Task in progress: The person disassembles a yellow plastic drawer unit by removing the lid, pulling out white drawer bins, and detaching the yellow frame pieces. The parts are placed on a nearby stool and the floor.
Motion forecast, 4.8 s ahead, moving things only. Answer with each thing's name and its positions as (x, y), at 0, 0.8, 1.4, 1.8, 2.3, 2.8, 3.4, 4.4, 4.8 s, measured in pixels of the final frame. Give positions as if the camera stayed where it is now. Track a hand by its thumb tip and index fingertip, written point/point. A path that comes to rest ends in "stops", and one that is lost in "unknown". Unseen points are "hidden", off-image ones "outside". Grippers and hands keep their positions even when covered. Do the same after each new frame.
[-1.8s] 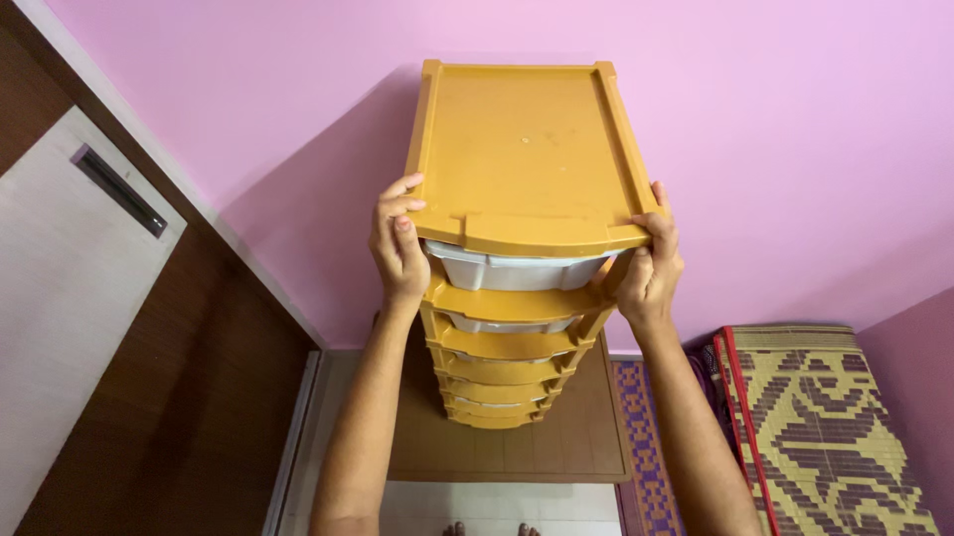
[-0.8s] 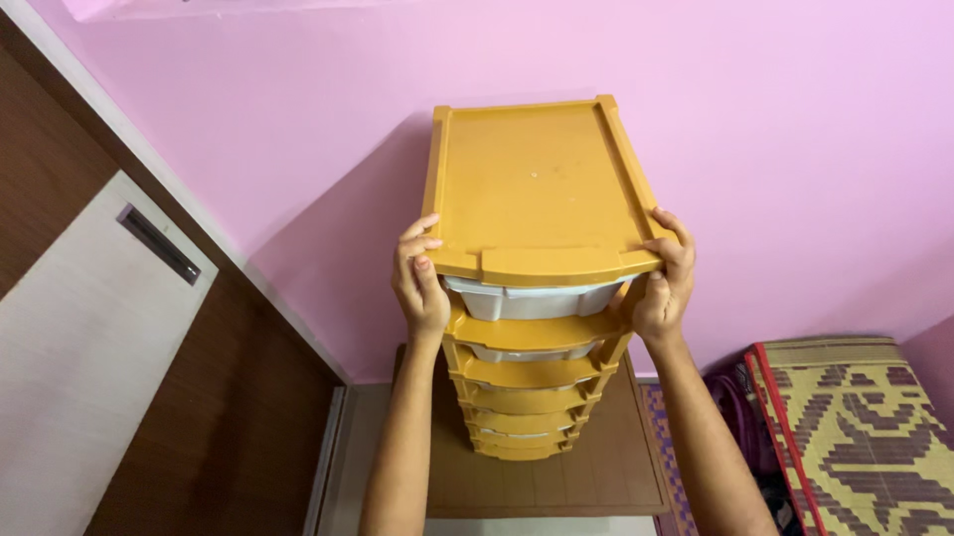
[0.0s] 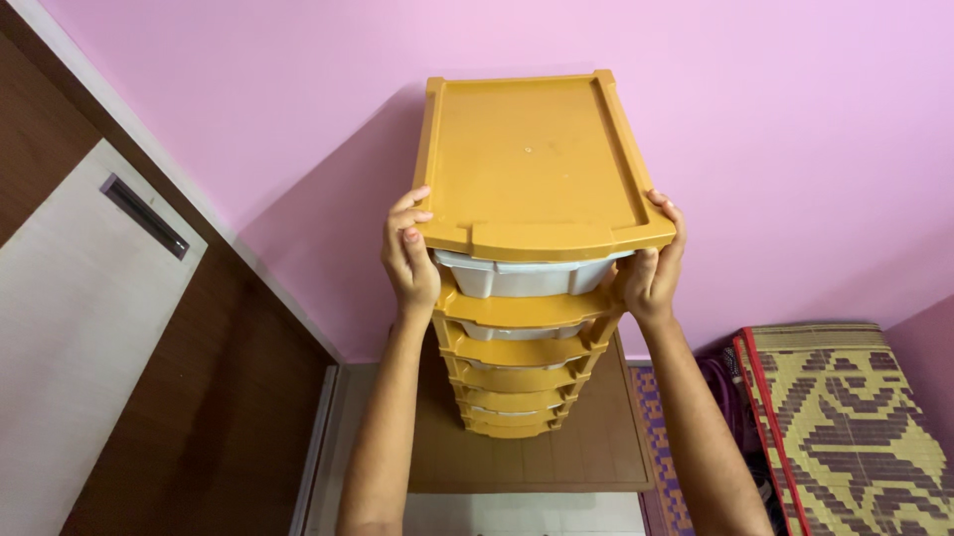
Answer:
left hand: (408, 227)/(425, 217) (402, 227)/(419, 219) (447, 244)/(419, 216) (468, 251)/(423, 210) (457, 235)/(414, 189) (462, 240)/(435, 207) (460, 258)/(409, 237) (618, 269)/(624, 236) (640, 271)/(628, 238)
right hand: (650, 247)/(665, 202) (642, 241)/(658, 204) (651, 245)/(652, 206) (504, 240)/(515, 209) (432, 238)/(439, 211) (434, 224)/(443, 198) (549, 255)/(556, 208) (628, 233)/(639, 196) (632, 228)/(643, 198)

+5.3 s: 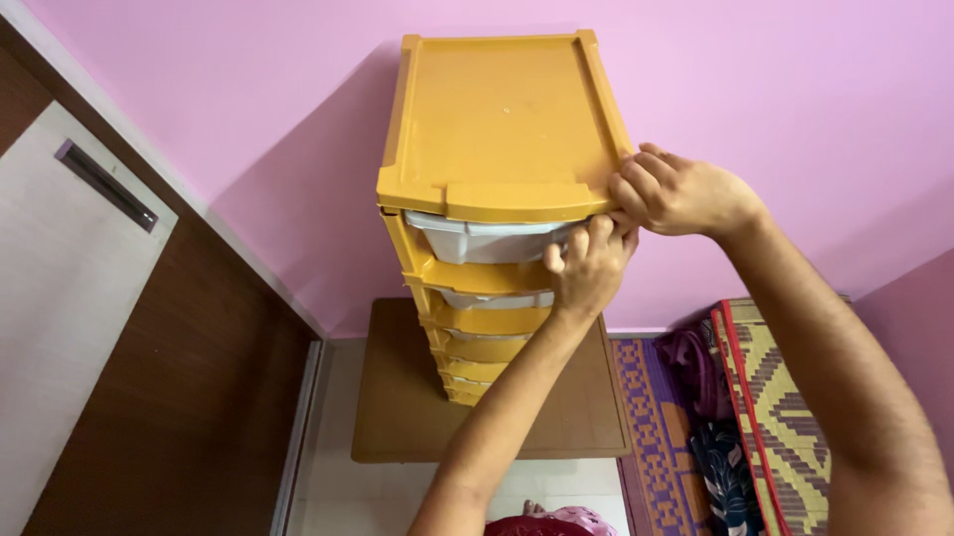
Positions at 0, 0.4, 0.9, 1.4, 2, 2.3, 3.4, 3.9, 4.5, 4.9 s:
yellow plastic lid: (507, 124) (504, 114) (501, 122) (503, 125) (506, 121) (508, 131) (549, 166) (554, 169) stops
left hand: (630, 219)/(612, 229) (634, 222)/(608, 244) (631, 242)/(607, 235) (453, 184)/(459, 180) (419, 84)/(428, 85) (432, 72)/(440, 72) (423, 74)/(418, 64) (426, 82)/(419, 67) (425, 84)/(420, 74) (427, 83)/(424, 76)
right hand: (614, 194)/(630, 178) (615, 186)/(637, 153) (607, 199)/(624, 166) (594, 202)/(617, 173) (560, 172)/(593, 169) (533, 149)/(557, 141) (401, 68)/(431, 70) (404, 73)/(439, 68) (404, 68)/(438, 70) (410, 64)/(439, 68)

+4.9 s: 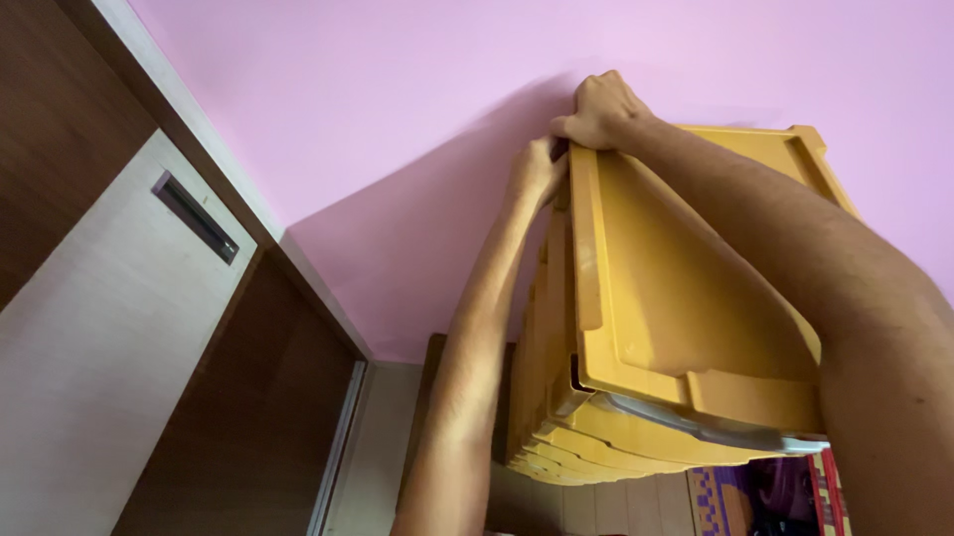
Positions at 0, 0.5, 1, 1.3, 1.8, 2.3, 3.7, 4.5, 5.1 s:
yellow plastic lid: (710, 271) (782, 231) (718, 264) (704, 262) (687, 249) (698, 253) (692, 262) (695, 271) (712, 272)
left hand: (576, 147)/(569, 137) (584, 146)/(567, 130) (581, 146)/(558, 99) (577, 149)/(564, 101) (570, 142)/(563, 103) (574, 148)/(565, 104) (568, 139)/(569, 105) (576, 140)/(575, 106) (565, 136)/(576, 102)
right hand: (563, 125)/(591, 133) (570, 113)/(591, 118) (558, 91)/(571, 101) (594, 111)/(601, 120) (740, 164)/(752, 154) (792, 171)/(793, 149) (786, 150)/(776, 148) (801, 161)/(796, 151) (831, 225)/(810, 218)

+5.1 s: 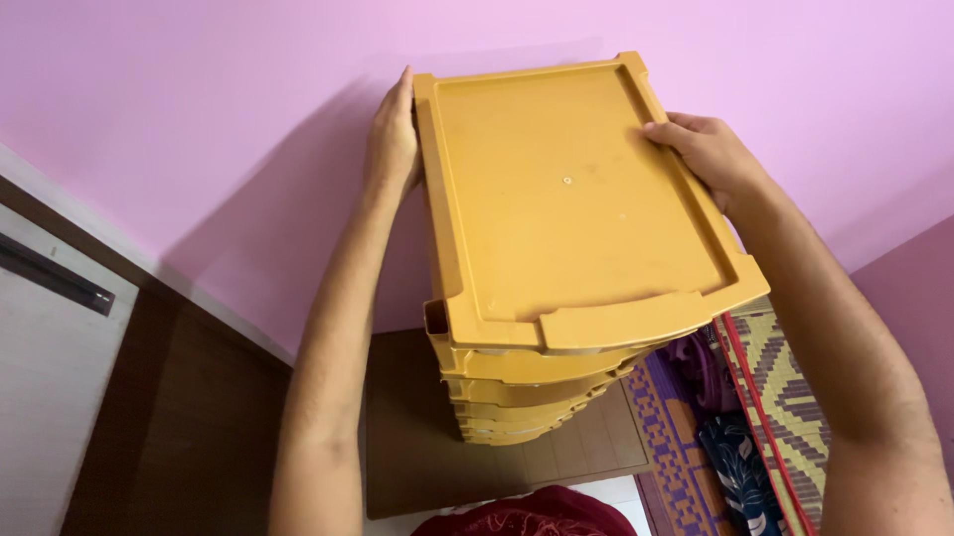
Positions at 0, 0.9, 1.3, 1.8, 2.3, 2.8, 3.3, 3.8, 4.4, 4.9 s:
yellow plastic lid: (574, 197) (573, 199) (548, 195) (532, 193) (540, 181) (554, 176) (625, 152) (715, 136) (796, 203) (799, 376)
left hand: (412, 99)/(412, 62) (452, 136)/(476, 130) (424, 129)/(452, 119) (396, 122)/(395, 121) (412, 108)/(421, 121) (418, 92)/(429, 104) (463, 99)/(467, 101) (459, 128)/(464, 126) (451, 139)/(461, 136) (447, 137)/(456, 130)
right hand: (653, 127)/(642, 125) (606, 100)/(621, 59) (600, 107)/(611, 62) (615, 109)/(610, 68) (620, 98)/(621, 60) (636, 98)/(640, 61) (727, 74)/(736, 33) (845, 120)/(846, 90) (890, 263)/(900, 244) (861, 422)/(921, 429)

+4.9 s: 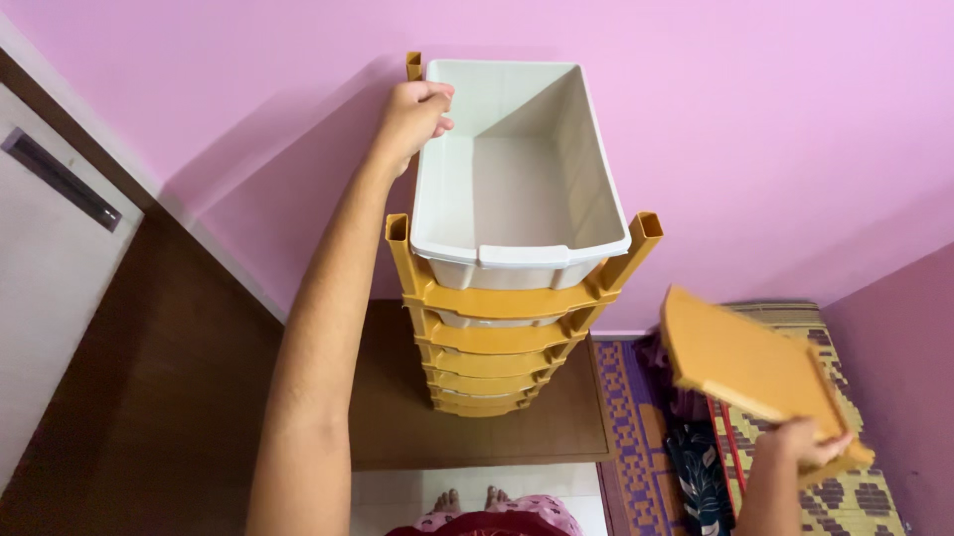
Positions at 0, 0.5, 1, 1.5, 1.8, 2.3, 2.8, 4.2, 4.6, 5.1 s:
yellow plastic lid: (757, 372) (709, 439) (658, 409) (599, 419) (603, 400) (608, 413) (621, 409) (571, 383) (578, 379) (594, 374)
left hand: (444, 99)/(454, 96) (432, 100)/(443, 94) (425, 106)/(434, 96) (396, 122)/(402, 111) (321, 301)/(316, 298) (540, 429)/(531, 433) (578, 402)/(571, 402) (558, 415)/(523, 395) (573, 420)/(550, 398) (571, 415)/(556, 413)
right hand: (807, 418)/(862, 429) (763, 478)/(813, 500) (686, 396)/(749, 373) (625, 382)/(650, 366) (644, 370)/(671, 359) (662, 385)/(670, 369) (673, 388)/(674, 381) (622, 406)/(633, 395) (618, 420)/(626, 396) (629, 403)/(633, 393)

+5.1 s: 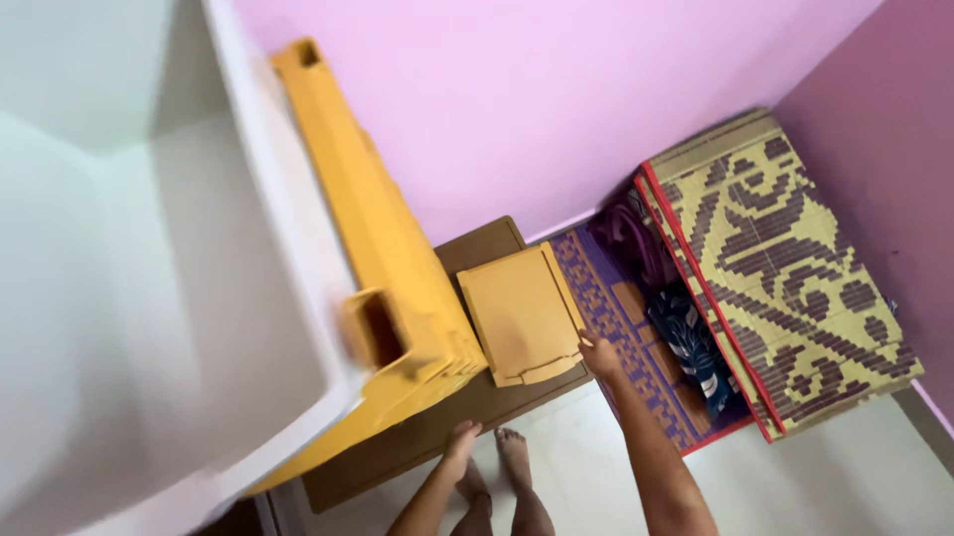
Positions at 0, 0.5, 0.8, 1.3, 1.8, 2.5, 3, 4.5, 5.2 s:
yellow plastic lid: (525, 314) (525, 334) stops
white plastic drawer bin: (149, 253) (149, 253) (149, 253) (149, 253) (366, 105) (380, 83) (449, 59) (782, 207) (641, 328)
left hand: (493, 396)/(482, 393) (281, 432)/(288, 419) (106, 447)/(123, 414) outside outside/(46, 275) outside unknown
right hand: (572, 334)/(574, 319) (538, 285)/(532, 269) (484, 224)/(479, 229) (360, 174)/(351, 172) (321, 190)/(330, 162) (303, 132)/(280, 97) outside/(475, 69) (890, 319)/(908, 269) (722, 370)/(728, 343)

